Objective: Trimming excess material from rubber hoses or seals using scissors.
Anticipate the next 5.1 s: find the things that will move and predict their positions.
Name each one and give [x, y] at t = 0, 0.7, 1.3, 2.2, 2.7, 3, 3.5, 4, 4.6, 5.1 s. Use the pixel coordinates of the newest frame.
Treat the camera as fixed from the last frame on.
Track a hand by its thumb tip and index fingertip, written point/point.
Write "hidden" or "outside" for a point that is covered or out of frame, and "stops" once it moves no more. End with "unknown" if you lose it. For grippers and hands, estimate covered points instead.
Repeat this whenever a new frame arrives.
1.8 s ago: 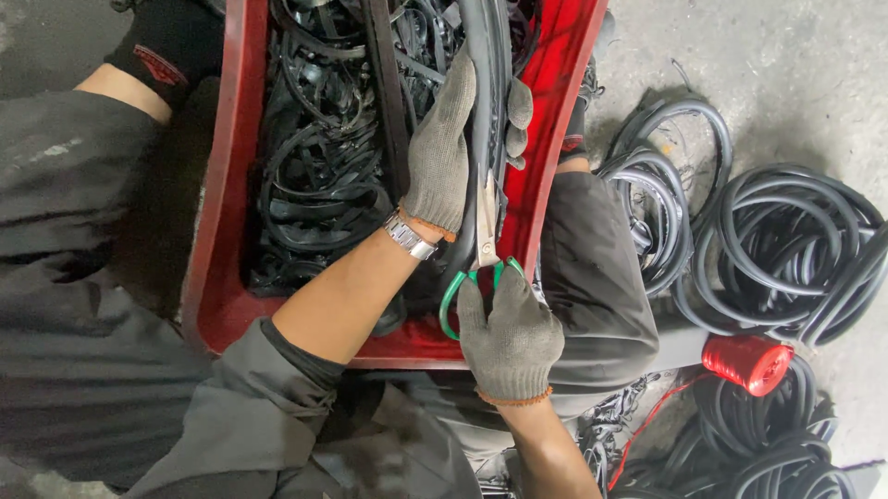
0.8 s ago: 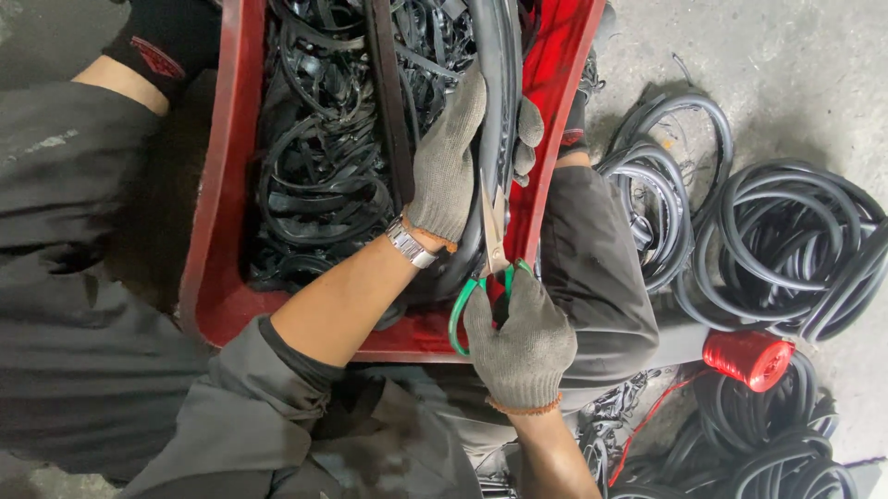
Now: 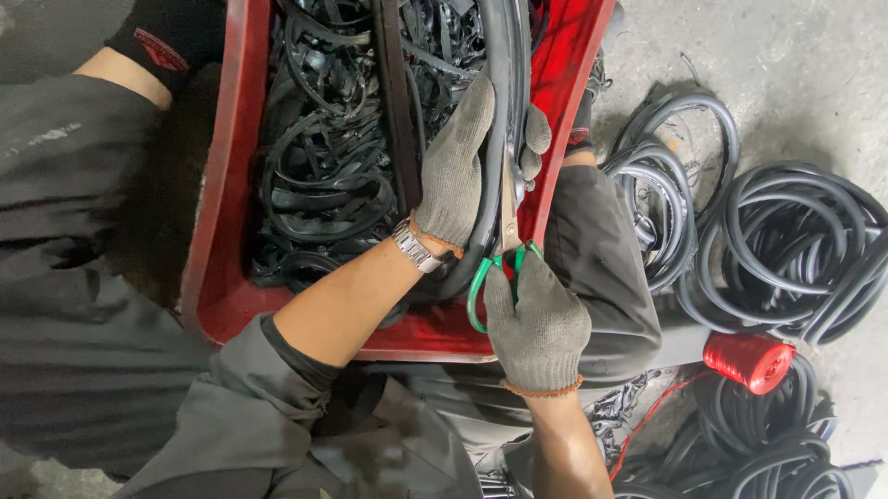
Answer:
green-handled scissors: [509, 238] [513, 230] [515, 214] [514, 202] [539, 224] [539, 246] [465, 276] [488, 264] [483, 277] [472, 289]
large black rubber seal ring: [499, 122] [503, 116] [497, 111] [496, 114] [492, 124] [469, 125] [440, 98] [434, 102] [443, 76] [450, 83]
left hand: [479, 89]/[521, 92] [481, 111]/[524, 93] [475, 113]/[514, 90] [475, 134]/[516, 119] [469, 137]/[507, 109] [448, 147]/[470, 106] [425, 77]/[422, 20] [413, 59]/[414, 8] outside outside
right hand: [492, 267]/[515, 264] [495, 258]/[523, 241] [497, 247]/[525, 237] [498, 233]/[520, 232] [534, 239]/[530, 229] [541, 267]/[515, 258] [468, 305]/[478, 280] [489, 299]/[482, 283] [472, 303]/[480, 282] [471, 313]/[475, 287]

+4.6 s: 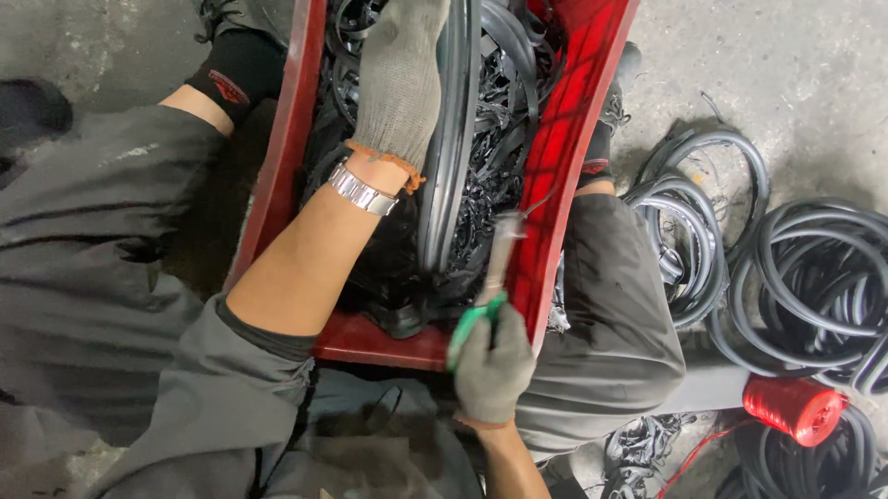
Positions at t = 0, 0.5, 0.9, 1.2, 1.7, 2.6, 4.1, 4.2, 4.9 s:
green-handled scissors: [491, 294] [480, 304] [457, 282] [454, 280] [460, 277] [485, 274] [488, 271] [484, 279] [477, 283]
large black rubber seal ring: [452, 118] [457, 123] [448, 122] [449, 127] [468, 126] [461, 134] [474, 149] [466, 145] [479, 113]
left hand: [426, 6]/[444, 45] [436, 8]/[454, 37] [439, 58]/outside [444, 75]/[429, 32] [450, 104]/[458, 85] [449, 133]/[432, 91] [464, 144]/[434, 62] [468, 109]/[448, 48] [472, 106]/[465, 42]
right hand: [481, 317]/[488, 298] [479, 326]/[483, 303] [451, 304]/[459, 284] [448, 303]/[455, 285] [452, 303]/[471, 279] [482, 294]/[477, 282] [492, 287]/[478, 277] [486, 298]/[469, 291] [473, 309]/[475, 286]

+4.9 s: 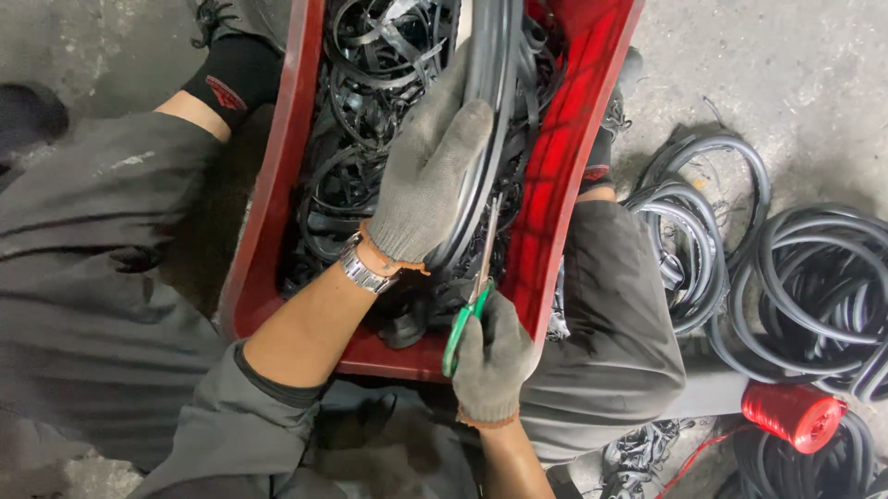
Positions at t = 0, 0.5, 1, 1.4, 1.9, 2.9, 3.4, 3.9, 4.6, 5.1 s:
green-handled scissors: [479, 288] [453, 287] [458, 279] [459, 275] [494, 244] [470, 288] [460, 286] [480, 241] [515, 282] [509, 252]
large black rubber seal ring: [486, 118] [461, 117] [462, 119] [462, 120] [489, 129] [477, 131] [460, 133] [470, 142] [503, 181] [510, 119]
left hand: [480, 111]/[474, 43] [454, 98]/[448, 40] [456, 101]/[450, 46] [455, 102]/[448, 46] [480, 161]/[473, 106] [472, 139]/[442, 73] [455, 154]/[431, 89] [458, 176]/[442, 110] [525, 146]/[531, 104] [506, 118]/[503, 85]
right hand: [474, 315]/[477, 291] [450, 311]/[462, 287] [451, 305]/[459, 283] [452, 302]/[457, 284] [488, 265]/[491, 249] [467, 315]/[463, 302] [456, 315]/[462, 297] [476, 264]/[481, 257] [460, 313]/[480, 287] [488, 275]/[494, 261]

